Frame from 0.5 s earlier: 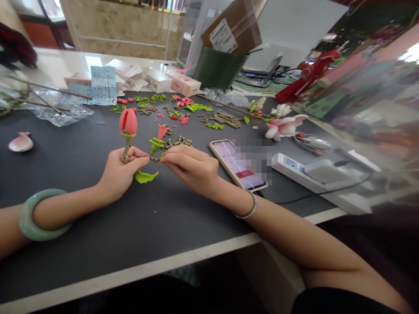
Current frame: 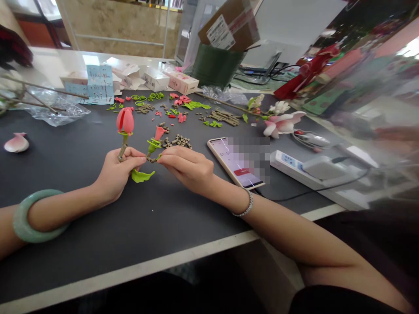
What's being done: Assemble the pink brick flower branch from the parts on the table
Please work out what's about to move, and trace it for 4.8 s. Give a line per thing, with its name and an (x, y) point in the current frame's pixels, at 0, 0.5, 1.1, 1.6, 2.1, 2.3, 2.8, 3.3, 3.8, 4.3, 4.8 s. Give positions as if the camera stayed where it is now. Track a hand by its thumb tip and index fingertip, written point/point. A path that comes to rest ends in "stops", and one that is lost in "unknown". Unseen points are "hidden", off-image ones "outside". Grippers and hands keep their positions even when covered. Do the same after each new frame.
pink brick flower branch: (137, 157) (138, 156) (140, 157) (144, 158) (145, 159) (145, 161) (147, 162) (148, 169) (142, 156) (144, 148) (141, 148)
small green sepal piece: (159, 159) (159, 159) (159, 160) (161, 162) (162, 166) (163, 167) (168, 165) (171, 172) (164, 158) (161, 153) (155, 150)
small pink bud piece: hidden hidden hidden hidden hidden hidden hidden hidden hidden (125, 111) (167, 127)
left hand: (148, 159)/(143, 161) (145, 159)/(142, 158) (145, 158)/(143, 159) (145, 158)/(138, 166) (145, 164)/(144, 159) (150, 164)/(145, 160) (152, 162)/(152, 165) (154, 168)/(152, 179) (146, 157)/(149, 167) (144, 153)/(143, 166) (141, 152)/(133, 167)
right hand: (166, 162)/(156, 165) (164, 164)/(157, 168) (158, 166)/(157, 170) (159, 168)/(149, 152) (159, 171)/(152, 160) (161, 175)/(153, 158) (165, 172)/(163, 157) (166, 179)/(168, 166) (143, 113)/(142, 116) (128, 114)/(128, 117) (162, 130)/(164, 128)

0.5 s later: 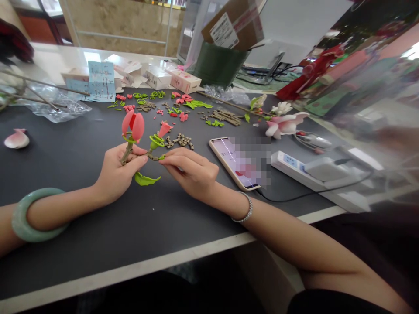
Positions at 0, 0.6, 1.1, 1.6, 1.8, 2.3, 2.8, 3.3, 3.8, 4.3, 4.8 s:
pink brick flower branch: (140, 154) (142, 155) (146, 156) (147, 158) (147, 159) (149, 160) (150, 167) (144, 154) (146, 146) (143, 146) (150, 154)
small green sepal piece: (161, 158) (161, 159) (163, 161) (165, 165) (166, 166) (171, 163) (174, 170) (166, 157) (164, 151) (157, 148) (163, 158)
small pink bud piece: hidden hidden hidden hidden hidden hidden hidden hidden (127, 109) (170, 126) (167, 160)
left hand: (147, 157)/(144, 156) (147, 156)/(145, 157) (147, 157)/(140, 165) (147, 162)/(146, 157) (152, 163)/(147, 158) (154, 161)/(153, 163) (156, 167)/(154, 177) (148, 155)/(151, 165) (146, 151)/(145, 165) (143, 150)/(135, 165) (149, 157)/(141, 171)
right hand: (166, 163)/(159, 167) (160, 165)/(159, 168) (161, 166)/(151, 150) (162, 170)/(154, 158) (164, 173)/(155, 157) (168, 170)/(166, 156) (169, 178)/(171, 164) (146, 110)/(144, 114) (130, 111)/(129, 114) (165, 128)/(166, 126) (165, 162)/(168, 164)

